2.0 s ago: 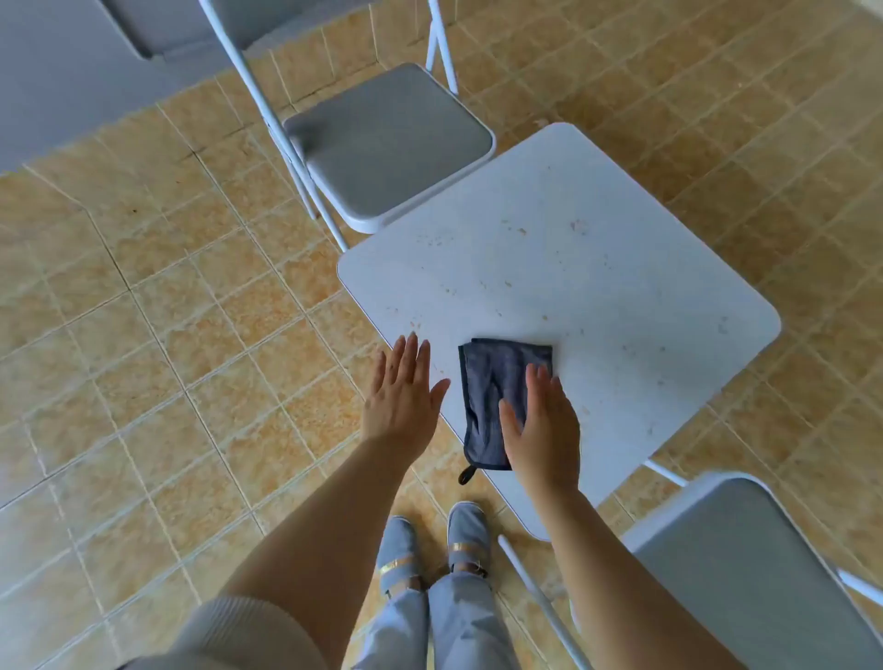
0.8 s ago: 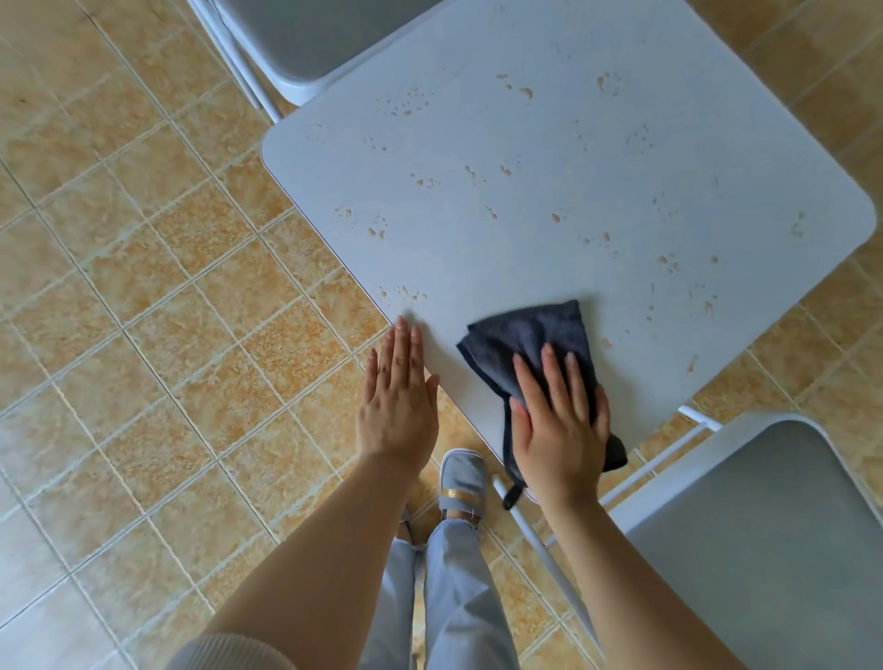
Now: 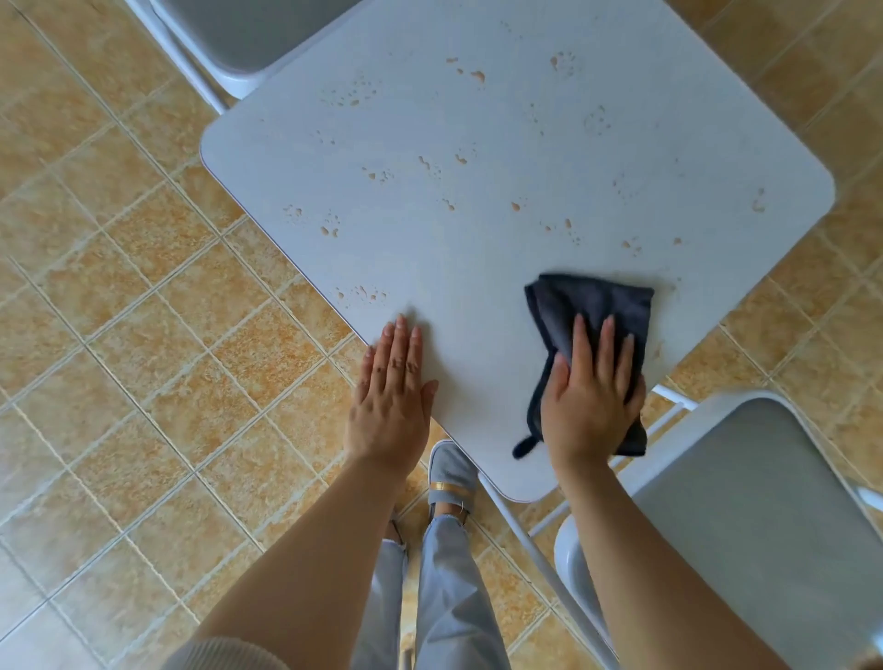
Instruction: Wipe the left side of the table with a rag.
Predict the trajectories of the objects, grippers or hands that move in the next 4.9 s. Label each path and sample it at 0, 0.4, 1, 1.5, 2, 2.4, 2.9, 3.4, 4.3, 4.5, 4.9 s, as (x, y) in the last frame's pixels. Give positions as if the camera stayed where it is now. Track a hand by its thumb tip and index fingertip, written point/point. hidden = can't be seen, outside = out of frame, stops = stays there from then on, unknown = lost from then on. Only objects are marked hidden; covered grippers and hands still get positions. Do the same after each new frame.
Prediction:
dark gray rag: (589, 354) (552, 378) (514, 327) (474, 271) (455, 244) (477, 269) (443, 270) (398, 274) (462, 210) (392, 185) (440, 173)
left hand: (424, 377)/(405, 329) (425, 378)/(404, 331) (426, 377)/(405, 329) (425, 378)/(405, 328) (408, 388)/(382, 342) (409, 390)/(381, 343) (407, 391)/(381, 342) (402, 394)/(377, 345) (351, 310)/(322, 268) (347, 297)/(315, 257) (348, 297)/(314, 257)
right hand: (566, 355)/(585, 324) (535, 387)/(543, 351) (501, 339)/(505, 304) (469, 291)/(469, 256) (438, 259)/(439, 225) (470, 280)/(466, 247) (451, 291)/(428, 265) (405, 298)/(377, 275) (441, 220)/(442, 187) (377, 210)/(373, 176) (421, 184)/(420, 151)

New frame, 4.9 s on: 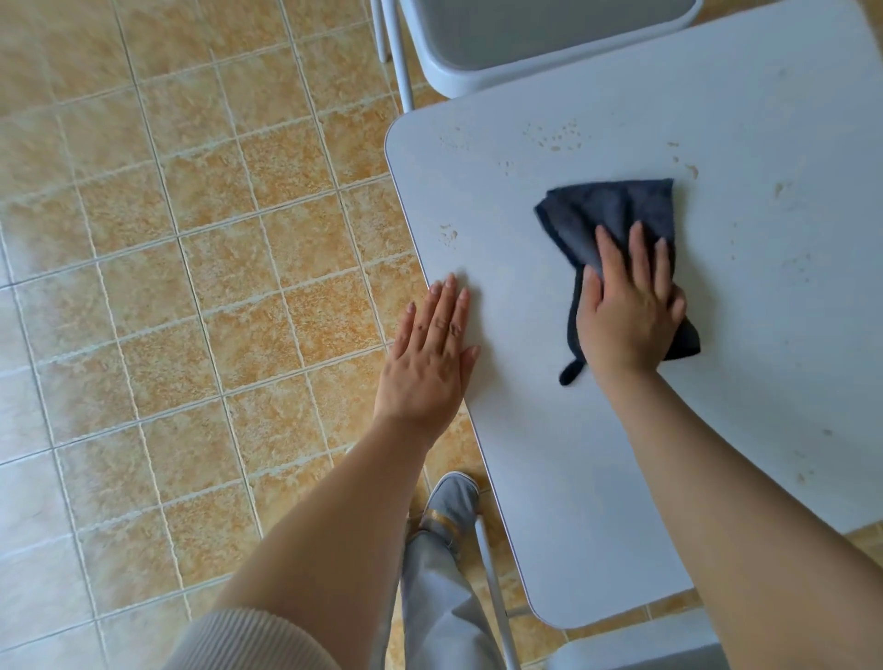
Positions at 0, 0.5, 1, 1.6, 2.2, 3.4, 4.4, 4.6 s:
dark gray rag: (620, 264) (533, 258) (514, 228) (539, 129) (538, 153) (626, 244) (555, 228) (618, 247)
left hand: (469, 343)/(454, 289) (457, 353)/(444, 300) (458, 330)/(446, 279) (461, 323)/(450, 269) (460, 324)/(450, 270) (462, 322)/(449, 267) (473, 309)/(455, 253) (473, 310)/(455, 253)
right hand: (590, 262)/(602, 226) (524, 281)/(511, 247) (506, 252)/(505, 218) (503, 150)/(509, 110) (501, 167)/(508, 126) (582, 240)/(600, 204) (546, 250)/(549, 218) (603, 245)/(613, 216)

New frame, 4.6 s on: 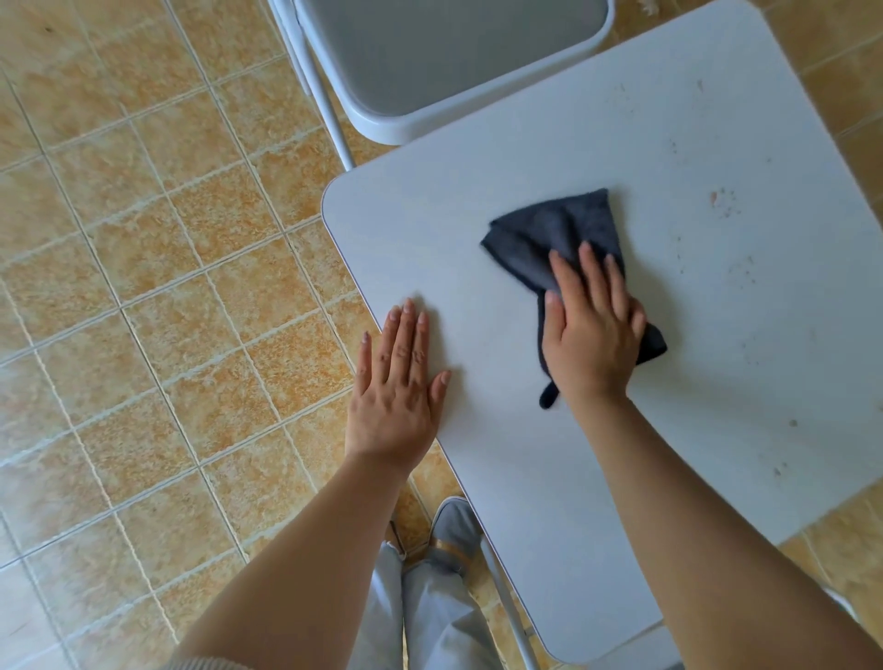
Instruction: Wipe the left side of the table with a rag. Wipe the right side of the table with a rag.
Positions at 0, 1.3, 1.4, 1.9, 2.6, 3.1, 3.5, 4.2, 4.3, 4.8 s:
dark gray rag: (571, 280) (609, 413) (598, 416) (692, 504) (757, 515) (715, 482) (817, 404) (858, 429) (852, 383) (801, 416)
left hand: (439, 369)/(412, 314) (490, 414)/(457, 357) (497, 405)/(464, 350) (549, 413)/(525, 358) (622, 402)/(602, 347) (650, 362)/(638, 307) (644, 361)/(636, 306) (642, 359)/(635, 307) (645, 359)/(633, 307) (644, 299)/(631, 249)
right hand: (556, 281)/(562, 249) (584, 415)/(601, 380) (566, 426)/(583, 390) (671, 504)/(692, 471) (739, 502)/(764, 477) (699, 489)/(718, 460) (783, 392)/(816, 377) (835, 411)/(866, 397) (825, 367)/(860, 352) (794, 418)/(810, 392)

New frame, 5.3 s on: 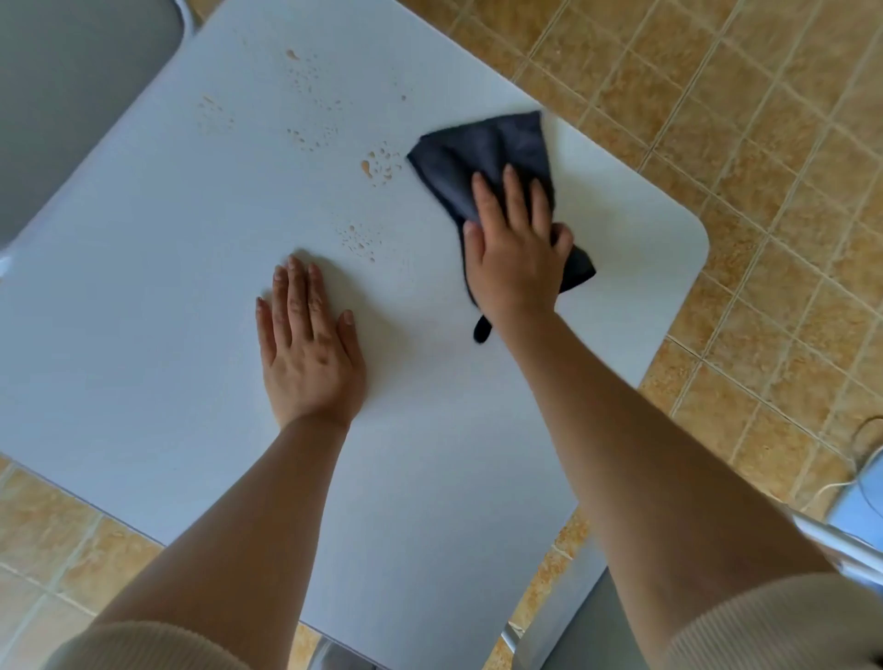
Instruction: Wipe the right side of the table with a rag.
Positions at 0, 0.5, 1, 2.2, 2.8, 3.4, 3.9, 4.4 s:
dark gray rag: (498, 204) (578, 245) (426, 306) (385, 156) (468, 125) (370, 156) (320, 21) (234, 131)
left hand: (336, 313)/(296, 266) (335, 313)/(296, 267) (290, 317)/(254, 272) (238, 251)/(192, 208) (236, 252)/(190, 206) (234, 250)/(192, 206) (235, 252)/(192, 208) (227, 249)/(184, 213)
right hand: (474, 223)/(482, 187) (544, 246)/(566, 213) (416, 331)/(415, 293) (357, 175)/(366, 134) (439, 136)/(455, 99) (370, 183)/(361, 155) (295, 41)/outside (245, 167)/(222, 138)

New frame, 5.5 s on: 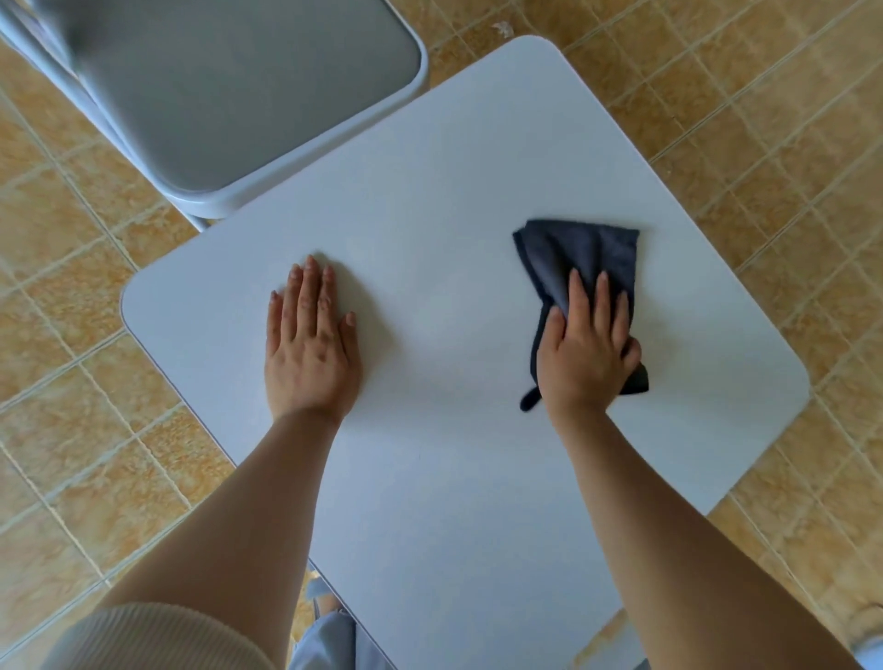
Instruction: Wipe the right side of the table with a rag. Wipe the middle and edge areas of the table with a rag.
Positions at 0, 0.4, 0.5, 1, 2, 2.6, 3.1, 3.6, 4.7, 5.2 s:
dark gray rag: (582, 303) (471, 339) (496, 389) (561, 286) (587, 488) (592, 389) (714, 422) (618, 418) (610, 310) (537, 402)
left hand: (339, 312)/(313, 267) (339, 312)/(312, 266) (339, 311)/(313, 266) (338, 313)/(313, 269) (472, 381)/(454, 329) (468, 378)/(453, 329) (465, 376)/(454, 326) (464, 376)/(456, 328) (468, 379)/(454, 329) (387, 400)/(365, 349)
right hand: (553, 304)/(571, 275) (461, 369)/(469, 332) (486, 412)/(493, 374) (523, 297)/(546, 268) (585, 501)/(597, 467) (573, 408)/(587, 378) (692, 422)/(718, 399) (613, 442)/(618, 411) (589, 331)/(594, 301) (500, 409)/(519, 377)

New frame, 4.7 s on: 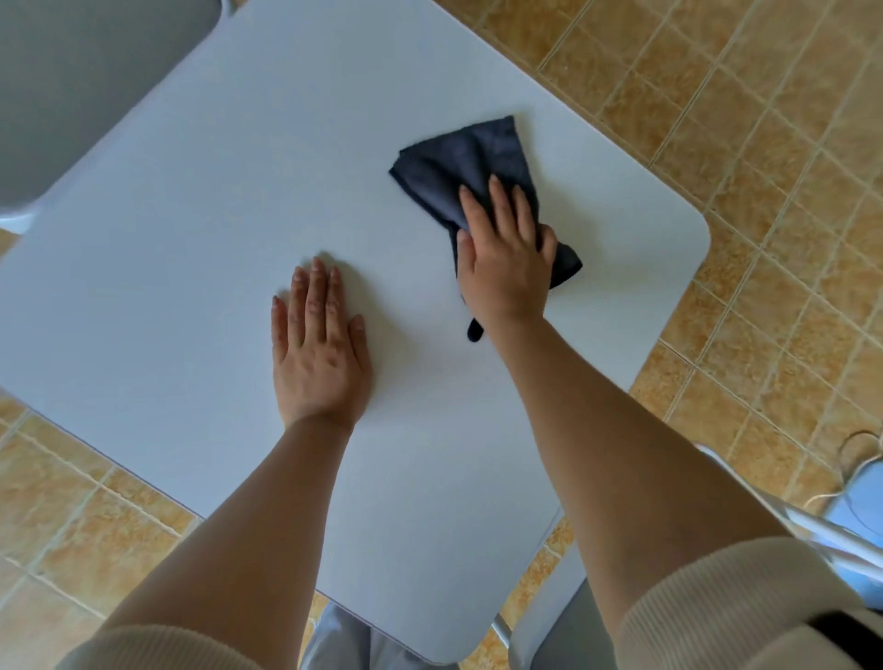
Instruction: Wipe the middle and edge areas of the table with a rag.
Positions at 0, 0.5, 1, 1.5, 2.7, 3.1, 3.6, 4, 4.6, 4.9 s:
dark gray rag: (481, 207) (426, 320) (447, 331) (338, 221) (410, 242) (261, 184) (380, 139) (256, 93) (273, 149) (161, 208)
left hand: (347, 316)/(319, 270) (259, 359)/(225, 315) (227, 367)/(184, 328) (223, 367)/(181, 330) (179, 344)/(126, 308) (176, 344)/(126, 309) (176, 344)/(126, 307) (174, 344)/(125, 309) (170, 346)/(122, 311) (166, 356)/(124, 323)
right hand: (466, 235)/(466, 203) (391, 337)/(402, 300) (440, 346)/(443, 310) (320, 251)/(322, 214) (390, 247)/(393, 213) (258, 222)/(250, 190) (363, 157)/(367, 121) (241, 120)/(233, 79) (257, 168)/(249, 125) (174, 250)/(151, 217)

